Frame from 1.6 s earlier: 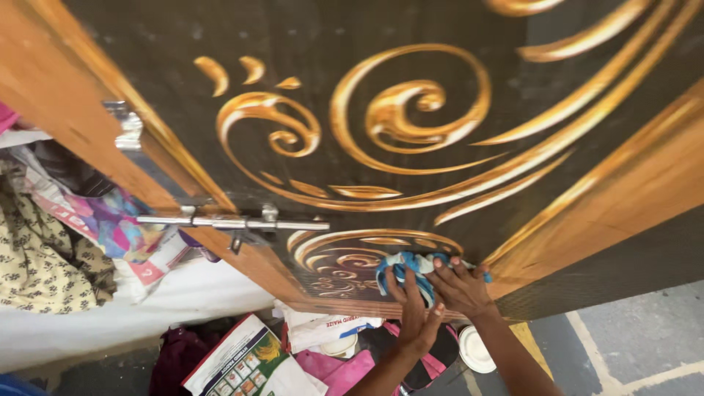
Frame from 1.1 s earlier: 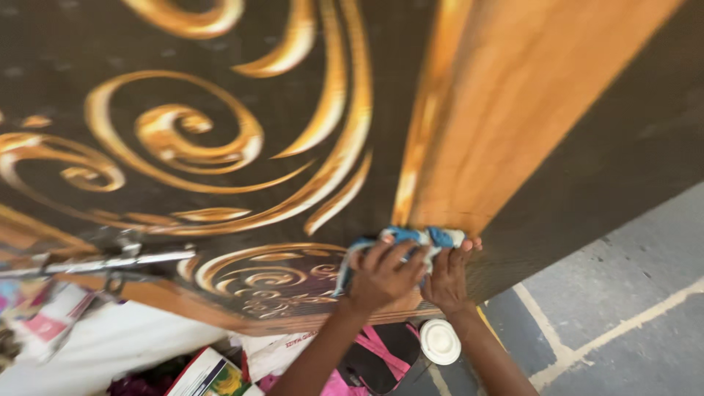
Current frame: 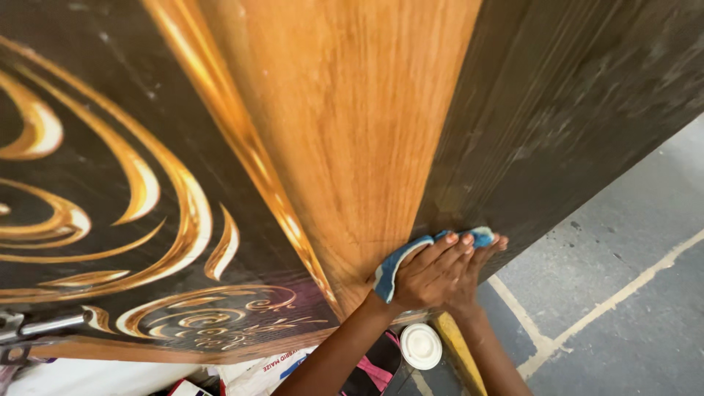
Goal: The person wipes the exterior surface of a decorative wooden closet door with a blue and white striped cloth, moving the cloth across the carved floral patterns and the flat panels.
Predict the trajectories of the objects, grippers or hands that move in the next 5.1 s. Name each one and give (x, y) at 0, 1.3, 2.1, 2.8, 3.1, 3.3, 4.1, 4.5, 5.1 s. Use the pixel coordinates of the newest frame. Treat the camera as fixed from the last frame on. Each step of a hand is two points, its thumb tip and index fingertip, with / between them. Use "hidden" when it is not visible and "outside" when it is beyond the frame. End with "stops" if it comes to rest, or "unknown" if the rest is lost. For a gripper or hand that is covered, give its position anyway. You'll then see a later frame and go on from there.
blue and white striped cloth: (431, 253) (445, 275) (373, 277) (299, 283) (287, 289) (264, 298) (174, 316) (162, 331) (163, 330)
left hand: (457, 267)/(467, 247) (463, 284)/(485, 270) (336, 294)/(350, 279) (285, 310)/(289, 289) (264, 314)/(269, 292) (242, 318)/(245, 296) (151, 331)/(150, 310) (145, 348)/(140, 326) (174, 344)/(138, 324)
right hand: (439, 263)/(476, 241) (457, 273)/(475, 261) (362, 300)/(373, 269) (294, 300)/(294, 275) (296, 300)/(285, 277) (274, 305)/(267, 292) (187, 319)/(171, 303) (168, 337)/(149, 320) (171, 329)/(150, 319)

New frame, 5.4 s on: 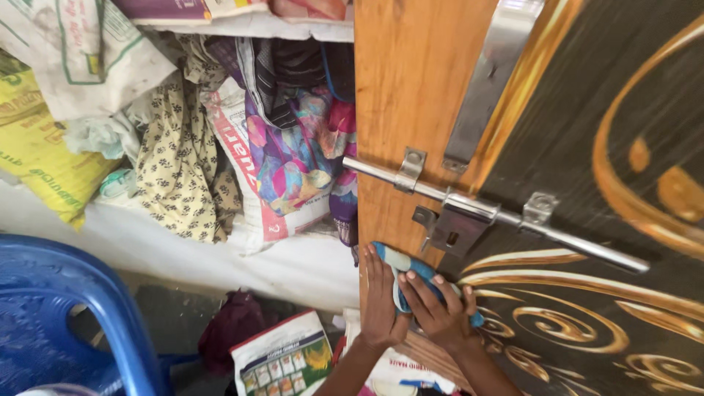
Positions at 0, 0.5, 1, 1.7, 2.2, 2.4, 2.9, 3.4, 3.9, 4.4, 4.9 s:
blue and white striped cloth: (409, 280) (414, 272) (411, 261) (369, 209) (386, 243) (407, 256) (429, 259) (485, 257) (563, 208) (529, 164) (536, 212)
left hand: (402, 302)/(380, 261) (405, 281)/(382, 250) (410, 268)/(390, 229) (364, 219)/(337, 171) (385, 247)/(363, 206) (418, 265)/(393, 223) (432, 270)/(420, 229) (478, 270)/(483, 232) (551, 210)/(594, 174) (506, 131)/(527, 126) (518, 196)/(546, 205)
right hand: (412, 293)/(404, 276) (410, 281)/(405, 259) (415, 255)/(410, 231) (371, 205)/(358, 175) (390, 244)/(376, 221) (406, 273)/(400, 244) (430, 272)/(435, 239) (477, 270)/(487, 238) (552, 208)/(615, 165) (538, 143)/(587, 112) (542, 195)/(595, 167)

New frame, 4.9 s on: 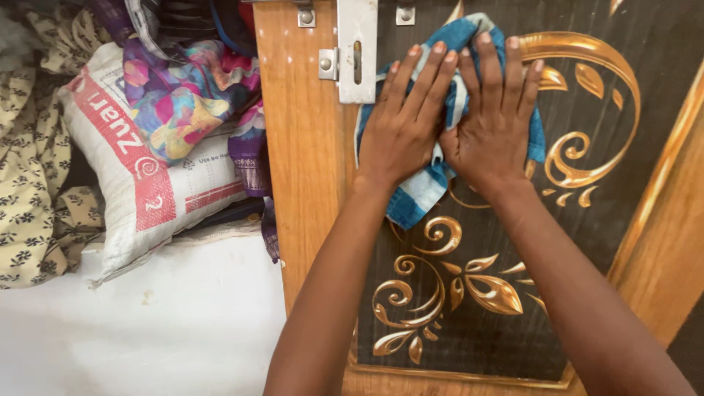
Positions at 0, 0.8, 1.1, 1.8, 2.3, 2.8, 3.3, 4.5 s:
blue and white striped cloth: (451, 112) (530, 232) (568, 233) outside outside outside outside (508, 268)
left hand: (433, 104)/(450, 54) (522, 227)/(529, 180) (558, 227)/(568, 180) outside outside outside outside (492, 270)/(506, 230)
right hand: (450, 115)/(465, 48) (533, 224)/(541, 177) (569, 225)/(580, 177) outside outside outside outside (490, 275)/(514, 226)

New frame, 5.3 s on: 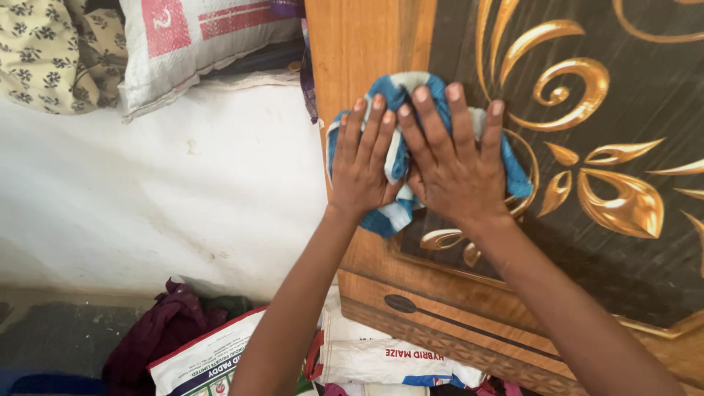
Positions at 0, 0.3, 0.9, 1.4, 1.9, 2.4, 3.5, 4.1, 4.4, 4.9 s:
blue and white striped cloth: (409, 152) (382, 197) (391, 249) (473, 266) (621, 275) (632, 330) outside outside outside outside
left hand: (405, 164)/(391, 114) (382, 203)/(361, 167) (393, 262)/(369, 227) (470, 298)/(455, 243) (604, 315)/(628, 249) (595, 354)/(650, 317) outside outside outside outside
right hand: (412, 153)/(404, 104) (384, 197)/(372, 162) (399, 253)/(376, 230) (481, 276)/(466, 245) (607, 289)/(635, 250) (620, 342)/(659, 320) outside outside outside outside

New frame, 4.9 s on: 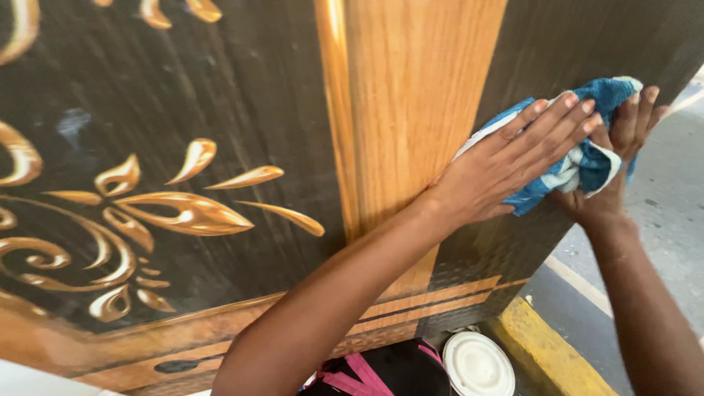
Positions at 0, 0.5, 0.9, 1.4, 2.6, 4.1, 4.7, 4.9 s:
blue and white striped cloth: (561, 145) (553, 216) (503, 246) (449, 261) (272, 302) (279, 330) (355, 305) (394, 295)
left hand: (517, 202)/(593, 123) (531, 236)/(578, 205) (490, 258)/(522, 235) (423, 270)/(458, 251) (253, 318)/(251, 294) (286, 338)/(256, 325) (342, 319)/(338, 297) (375, 309)/(377, 287)
right hand: (530, 170)/(587, 111) (536, 229)/(580, 199) (486, 264)/(525, 232) (437, 280)/(461, 243) (287, 317)/(256, 296) (285, 324)/(248, 334) (370, 306)/(346, 300) (410, 301)/(390, 287)

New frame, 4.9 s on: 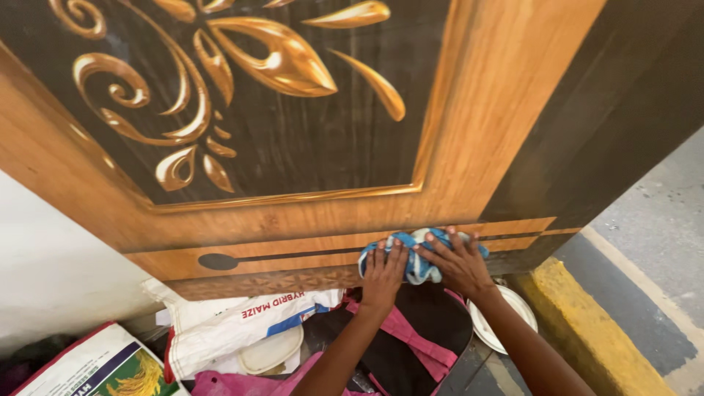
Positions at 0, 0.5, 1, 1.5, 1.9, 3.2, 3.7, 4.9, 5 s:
blue and white striped cloth: (419, 255) (518, 218) (542, 255) (452, 278) (407, 273) (377, 157) (303, 9) outside outside
left hand: (398, 265)/(404, 244) (499, 222)/(528, 201) (521, 256)/(558, 244) (440, 274)/(468, 270) (382, 272)/(415, 263) (354, 203)/(360, 126) (301, 129)/outside outside unknown
right hand: (434, 265)/(418, 246) (504, 234)/(532, 200) (516, 264)/(550, 240) (446, 295)/(454, 270) (399, 291)/(411, 263) (356, 180)/(394, 108) (279, 64)/outside outside unknown

